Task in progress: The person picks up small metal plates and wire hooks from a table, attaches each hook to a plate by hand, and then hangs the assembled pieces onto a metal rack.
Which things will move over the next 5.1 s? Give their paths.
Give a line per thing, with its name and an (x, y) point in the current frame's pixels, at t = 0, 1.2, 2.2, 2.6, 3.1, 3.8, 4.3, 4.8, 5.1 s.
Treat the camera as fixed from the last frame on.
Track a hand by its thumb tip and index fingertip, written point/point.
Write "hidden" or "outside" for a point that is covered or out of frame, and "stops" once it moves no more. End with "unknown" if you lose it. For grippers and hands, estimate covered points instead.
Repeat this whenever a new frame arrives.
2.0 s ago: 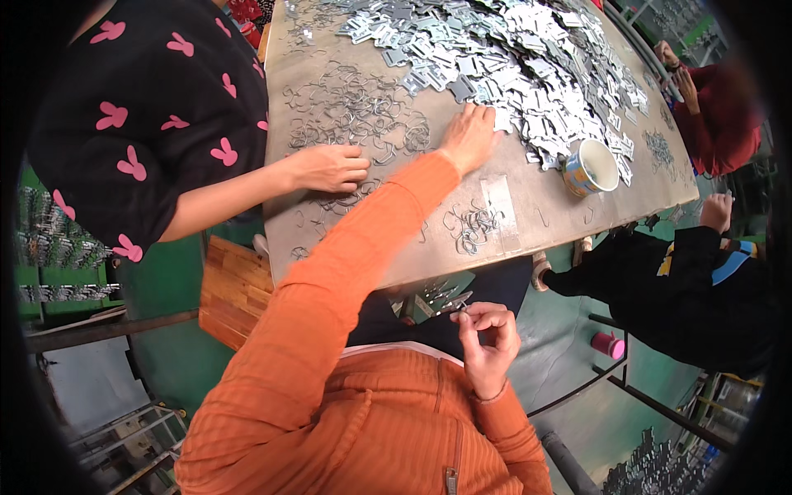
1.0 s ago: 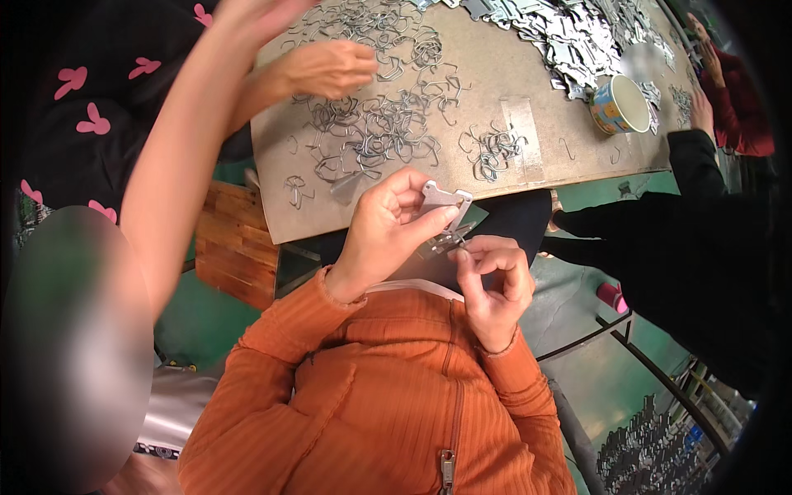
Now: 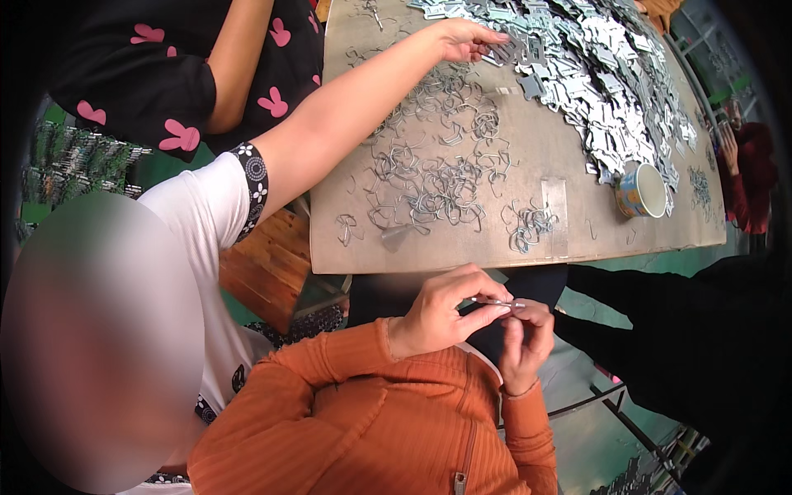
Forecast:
chain of linked metal plates: hidden hidden hidden hidden (592, 419) outside outside outside outside
slotted metal plate: (497, 302) (507, 309) (493, 295) (519, 311) hidden hidden hidden hidden hidden
wire hook: hidden hidden (521, 295) (550, 310) hidden hidden hidden hidden hidden
left hand: (496, 307)/(498, 297) (502, 316)/(507, 304) (494, 299)/(498, 290) (512, 316)/(522, 300) (551, 259)/(557, 259) (534, 267)/(539, 270) (534, 264)/(539, 266) (532, 256)/(536, 257) (532, 255)/(535, 255)
right hand: (510, 314)/(518, 313) (461, 132)/(461, 128) (531, 296)/(543, 295) (552, 327)/(569, 323) unknown

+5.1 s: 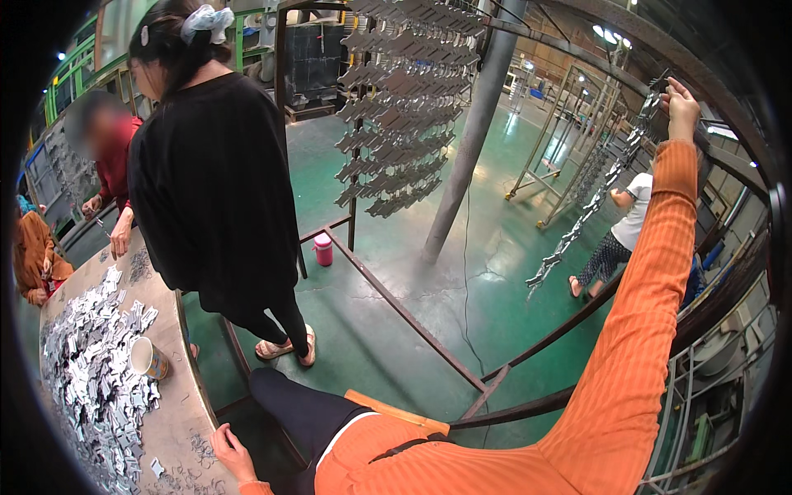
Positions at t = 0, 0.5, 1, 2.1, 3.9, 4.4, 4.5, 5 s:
chain of linked metal plates: (603, 192) (596, 210) hidden hidden hidden hidden hidden hidden
slotted metal plate: (157, 468) (157, 468) (157, 468) (157, 468) (157, 468) (164, 459) (165, 460) (159, 438)
wire hook: hidden hidden hidden hidden (195, 470) (165, 441) (161, 443) (158, 428)
left hand: (227, 431)/(227, 428) (225, 428)/(226, 424) (228, 424)/(229, 418) outside (167, 485)/(162, 488) (162, 460)/(151, 457) (165, 459)/(150, 454) (169, 446)/(152, 441)
right hand: (668, 83)/(666, 75) (669, 77)/(670, 74) (411, 181)/(410, 150) outside (194, 470)/(192, 469) (165, 441)/(161, 435) (160, 441)/(156, 433) (158, 425)/(158, 418)

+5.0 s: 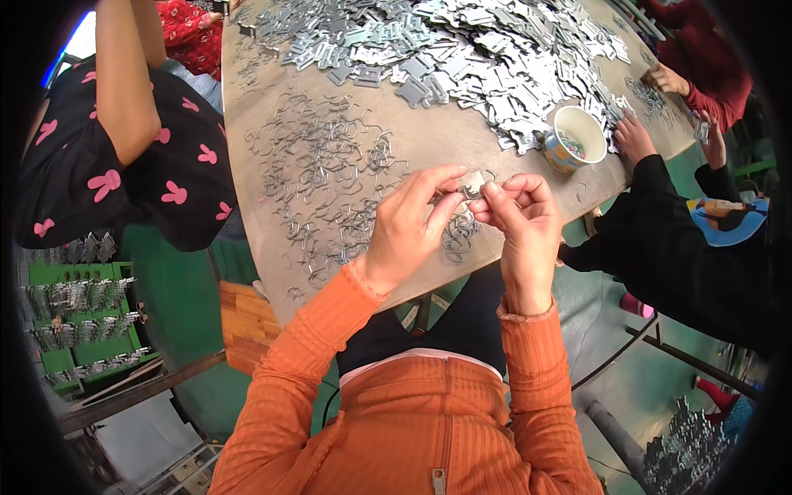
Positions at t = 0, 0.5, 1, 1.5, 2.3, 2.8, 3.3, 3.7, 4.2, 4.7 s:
slotted metal plate: (468, 186) (514, 202) (523, 222) (463, 191) (286, 296) (259, 294) (257, 300) (272, 305) (279, 307) (296, 306)
wire hook: (486, 181) (541, 190) (542, 211) (477, 172) hidden hidden hidden hidden hidden hidden
slotted metal plate: hidden hidden (495, 104) (441, 139) (263, 236) (218, 275) (218, 291) (236, 282) (242, 283) (273, 259)
left hand: (456, 196)/(458, 168) (505, 205)/(518, 186) (506, 115)/(484, 92) (436, 147)/(435, 114) (265, 249)/(259, 222) (221, 287)/(207, 269) (221, 302)/(210, 289) (238, 295)/(231, 280) (245, 295)/(237, 279) (276, 272)/(269, 254)
right hand: (492, 186)/(504, 183) (541, 196)/(552, 198) (556, 219)/(568, 207) (477, 186)/(487, 180) (312, 226)/(310, 219) (296, 162)/(296, 158) (282, 187)/(289, 183) (323, 174)/(321, 167) (291, 190)/(302, 182) (287, 184)/(291, 174)

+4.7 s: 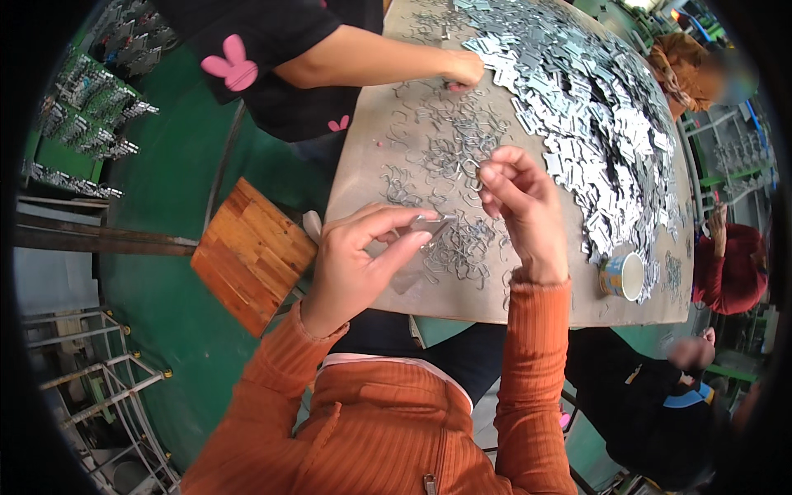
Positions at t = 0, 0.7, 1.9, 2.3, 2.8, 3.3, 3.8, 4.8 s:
slotted metal plate: (406, 280) hidden (551, 364) (526, 365) hidden hidden hidden hidden
slotted metal plate: (427, 225) (563, 269) (559, 373) (536, 365) hidden hidden hidden hidden
wire hook: (471, 173) (582, 259) (567, 378) (544, 367) hidden hidden hidden hidden
slotted metal plate: hidden hidden (581, 301) (568, 350) (547, 363) (499, 360) (480, 355) (476, 359)
left hand: (420, 238)/(426, 217) (545, 269)/(569, 256) (578, 291)/(577, 284) (561, 343)/(561, 335) (540, 361)/(547, 356) (487, 361)/(495, 354) (469, 358)/(475, 351) (464, 361)/(471, 354)
right hand: (482, 172)/(484, 164) (577, 272)/(592, 271) (556, 382)/(572, 380) (535, 374)/(552, 371) (525, 371)/(541, 374) (504, 222)/(506, 218) (472, 173)/(474, 169) (489, 192)/(487, 189)

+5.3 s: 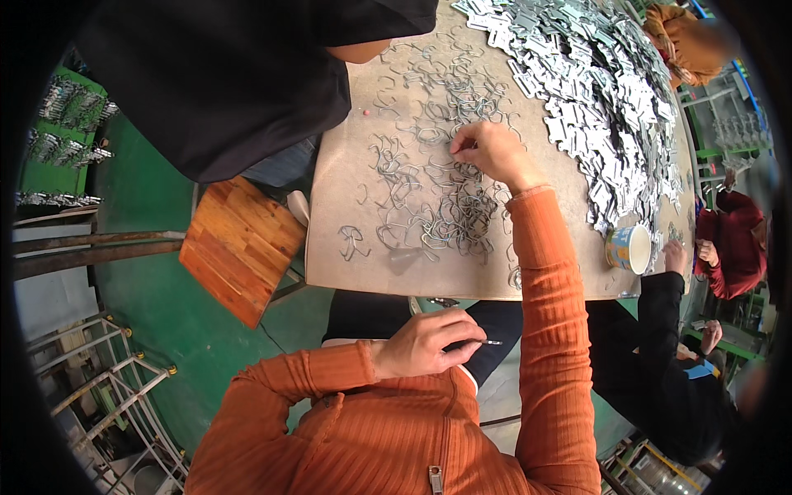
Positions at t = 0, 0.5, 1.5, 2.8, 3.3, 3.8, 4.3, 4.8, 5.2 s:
slotted metal plate: (483, 343) (484, 337) (482, 328) (536, 341) (523, 340) (499, 334) hidden hidden hidden
wire hook: hidden hidden (486, 246) (542, 350) (523, 347) (506, 335) (501, 334) hidden hidden
slotted metal plate: hidden hidden hidden hidden hidden (508, 287) (514, 316) (502, 333) (489, 328)
left hand: (473, 345)/(478, 337) (473, 341)/(479, 334) (472, 330)/(479, 325) (547, 274)/(555, 275) (573, 186)/(587, 179) (511, 286)/(515, 260) (511, 320)/(525, 299) (491, 337)/(509, 331) (480, 333)/(499, 325)
right hand: (458, 156)/(457, 151) (469, 174)/(472, 174) (487, 238)/(492, 236) (533, 353)/(544, 364) (519, 350)/(528, 361) (501, 341)/(512, 350) (494, 340)/(506, 349) (528, 233)/(533, 230) (510, 195)/(515, 189)

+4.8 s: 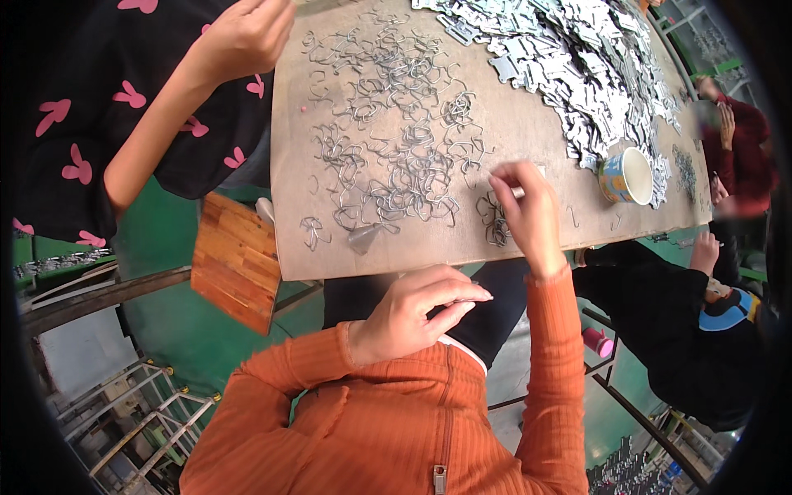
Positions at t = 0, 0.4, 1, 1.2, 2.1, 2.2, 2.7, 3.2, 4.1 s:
slotted metal plate: (476, 297) (461, 294) (464, 287) (473, 290) (498, 297) (498, 296) (490, 296) hidden hidden
wire hook: hidden hidden (516, 229) (512, 281) (505, 308) (503, 308) (495, 306) (483, 303) hidden
slotted metal plate: hidden hidden hidden hidden (588, 159) (588, 159) (544, 173) (489, 281) (468, 306)
left hand: (467, 304)/(483, 294) (454, 301)/(470, 289) (464, 292)/(462, 279) (469, 295)/(465, 285) (582, 169)/(581, 153) (585, 168)/(585, 146) (533, 174)/(533, 162) (473, 284)/(466, 276) (460, 314)/(453, 304)
right hand: (496, 183)/(501, 178) (474, 149)/(478, 142) (520, 227)/(516, 234) (519, 283)/(512, 284) (497, 321)/(506, 320) (495, 321)/(505, 320) (496, 314)/(498, 317) (476, 312)/(484, 312) (414, 126)/(414, 122)

